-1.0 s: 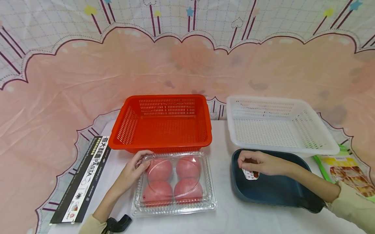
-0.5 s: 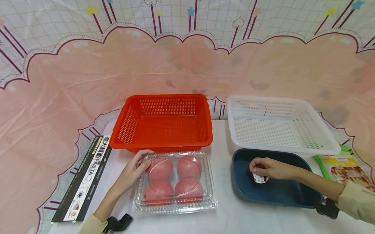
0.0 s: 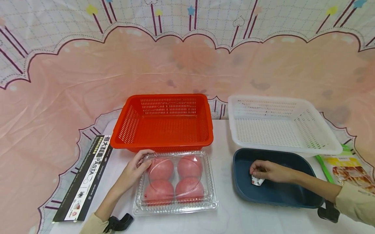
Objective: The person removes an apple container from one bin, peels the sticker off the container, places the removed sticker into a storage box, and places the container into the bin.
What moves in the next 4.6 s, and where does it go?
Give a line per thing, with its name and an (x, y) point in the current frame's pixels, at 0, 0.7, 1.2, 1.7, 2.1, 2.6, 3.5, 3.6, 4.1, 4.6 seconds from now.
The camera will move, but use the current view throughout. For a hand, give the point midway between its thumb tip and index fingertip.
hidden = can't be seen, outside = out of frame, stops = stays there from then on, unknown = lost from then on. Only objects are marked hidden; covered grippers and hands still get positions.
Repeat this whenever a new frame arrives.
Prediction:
right hand: (248, 174) (247, 179) (247, 179) (243, 166) (222, 157) (198, 156) (198, 155) (199, 156) (202, 159) (209, 155)

